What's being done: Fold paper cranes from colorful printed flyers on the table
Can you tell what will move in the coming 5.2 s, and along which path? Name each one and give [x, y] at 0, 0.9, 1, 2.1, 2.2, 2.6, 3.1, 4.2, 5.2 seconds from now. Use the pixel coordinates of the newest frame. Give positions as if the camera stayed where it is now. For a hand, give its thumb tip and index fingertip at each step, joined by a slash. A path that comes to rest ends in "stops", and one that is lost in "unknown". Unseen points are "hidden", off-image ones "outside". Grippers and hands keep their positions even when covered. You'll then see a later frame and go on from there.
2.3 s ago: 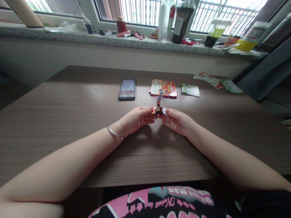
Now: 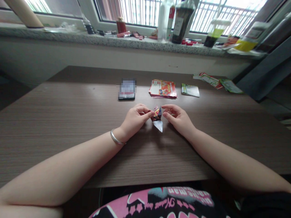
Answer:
colorful folded paper crane: [157, 116] [158, 117] [158, 115] [150, 85] [145, 81] [138, 81] [140, 83] stops
red and blue printed flyer: [163, 88] [163, 88] [163, 88] [163, 88] [163, 88] [163, 88] [153, 72] [155, 89] [157, 107]
left hand: [156, 112]/[153, 117] [161, 127]/[161, 113] [161, 125]/[159, 107] [145, 113]/[142, 108] [144, 111]/[141, 107] [144, 109]/[140, 104] [146, 110]/[142, 105] [147, 105]/[144, 93] [151, 118]/[153, 108]
right hand: [162, 113]/[162, 110] [162, 114]/[163, 115] [162, 114]/[163, 115] [151, 78]/[151, 81] [146, 74]/[146, 76] [139, 76]/[139, 75] [153, 86]/[154, 83] [166, 105]/[165, 107] [174, 118]/[169, 121]

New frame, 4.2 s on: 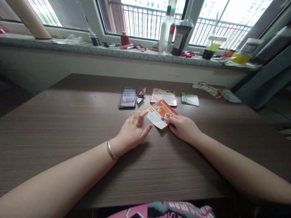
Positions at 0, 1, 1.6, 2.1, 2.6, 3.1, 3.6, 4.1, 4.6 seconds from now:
red and blue printed flyer: [161, 114] [162, 133] [164, 142] [165, 146] [166, 147] [165, 147] [165, 147] [163, 148] [163, 150]
left hand: [151, 125]/[148, 112] [154, 138]/[156, 126] [157, 151]/[166, 140] [156, 149]/[164, 139] [153, 143]/[161, 142] [152, 143]/[158, 142] [151, 141]/[157, 142] [151, 139]/[156, 140] [158, 141]/[154, 133]
right hand: [169, 124]/[168, 125] [178, 139]/[173, 142] [179, 136]/[177, 139] [177, 135]/[173, 136] [170, 132]/[166, 132] [164, 131]/[161, 131] [163, 131]/[160, 132] stops

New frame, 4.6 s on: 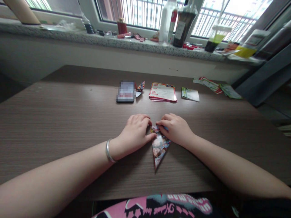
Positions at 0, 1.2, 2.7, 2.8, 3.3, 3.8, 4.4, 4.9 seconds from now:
red and blue printed flyer: [160, 145] [161, 147] [151, 126] [152, 125] [155, 122] [156, 125] [154, 137] [153, 141]
left hand: [155, 135]/[150, 127] [156, 133]/[155, 127] [150, 118]/[145, 119] [151, 119]/[146, 120] [152, 130]/[156, 121] [153, 136]/[156, 130] [147, 127]/[143, 117] [148, 129]/[143, 123]
right hand: [159, 126]/[158, 126] [157, 131]/[158, 131] [163, 123]/[165, 119] [164, 123]/[166, 122] [165, 128]/[164, 130] [164, 134]/[159, 136] [170, 143]/[168, 148] [170, 150]/[171, 151]

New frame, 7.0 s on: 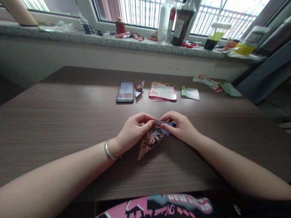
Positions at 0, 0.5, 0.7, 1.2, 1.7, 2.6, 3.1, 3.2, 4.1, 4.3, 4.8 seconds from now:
red and blue printed flyer: [154, 135] [155, 126] [153, 124] [152, 124] [153, 123] [153, 122] [156, 125] [157, 125] [157, 127] [156, 130] [152, 123]
left hand: [156, 122]/[155, 122] [154, 116]/[153, 117] [151, 113]/[150, 114] [151, 114]/[149, 112] [154, 117]/[155, 115] [150, 115]/[154, 118] [154, 120]/[159, 119] [154, 121]/[158, 121] [154, 122]/[157, 122] [155, 123]/[156, 124] [149, 115]/[148, 116]
right hand: [162, 125]/[160, 123] [163, 122]/[167, 123] [164, 118]/[169, 113] [166, 116]/[170, 109] [165, 116]/[168, 112] [166, 117]/[166, 117] [163, 122]/[165, 123] [163, 121]/[165, 123] [162, 122]/[165, 122] [162, 123]/[165, 123] [165, 118]/[168, 107]

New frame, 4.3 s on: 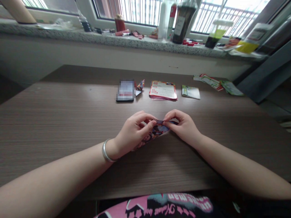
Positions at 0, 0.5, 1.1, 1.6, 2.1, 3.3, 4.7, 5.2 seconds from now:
red and blue printed flyer: [156, 130] [152, 123] [155, 126] [155, 127] [152, 128] [155, 128] [154, 128] [150, 124]
left hand: [156, 122]/[157, 123] [150, 114]/[149, 115] [151, 118]/[151, 114] [150, 117]/[153, 113] [150, 117]/[151, 114] [156, 121]/[156, 120] [152, 119]/[152, 117] [147, 113]/[147, 111]
right hand: [163, 123]/[166, 123] [166, 117]/[169, 106] [167, 115]/[173, 106] [166, 118]/[172, 108] [166, 118]/[169, 117] [163, 124]/[163, 126] [162, 124]/[160, 123] [165, 119]/[163, 116]

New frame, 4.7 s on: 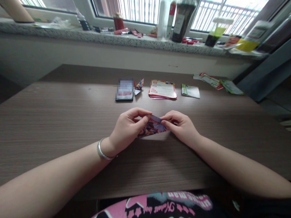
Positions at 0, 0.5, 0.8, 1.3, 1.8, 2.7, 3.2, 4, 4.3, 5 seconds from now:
red and blue printed flyer: [153, 127] [149, 122] [148, 126] [148, 130] [147, 130] [146, 131] [146, 131] [150, 129] stops
left hand: [151, 118]/[151, 116] [146, 111]/[146, 110] [147, 114]/[148, 111] [146, 119]/[147, 119] [145, 119]/[147, 120] [145, 118]/[147, 118] [146, 118]/[147, 118] [144, 121]/[148, 123] [146, 124]/[147, 124] [143, 125]/[145, 125]
right hand: [161, 122]/[159, 122] [165, 117]/[162, 114] [165, 118]/[162, 116] [163, 122]/[161, 121] [161, 124]/[157, 125] [155, 138]/[151, 137] [157, 141]/[153, 141] [161, 135]/[157, 135] [164, 131]/[160, 133] [169, 122]/[167, 123]

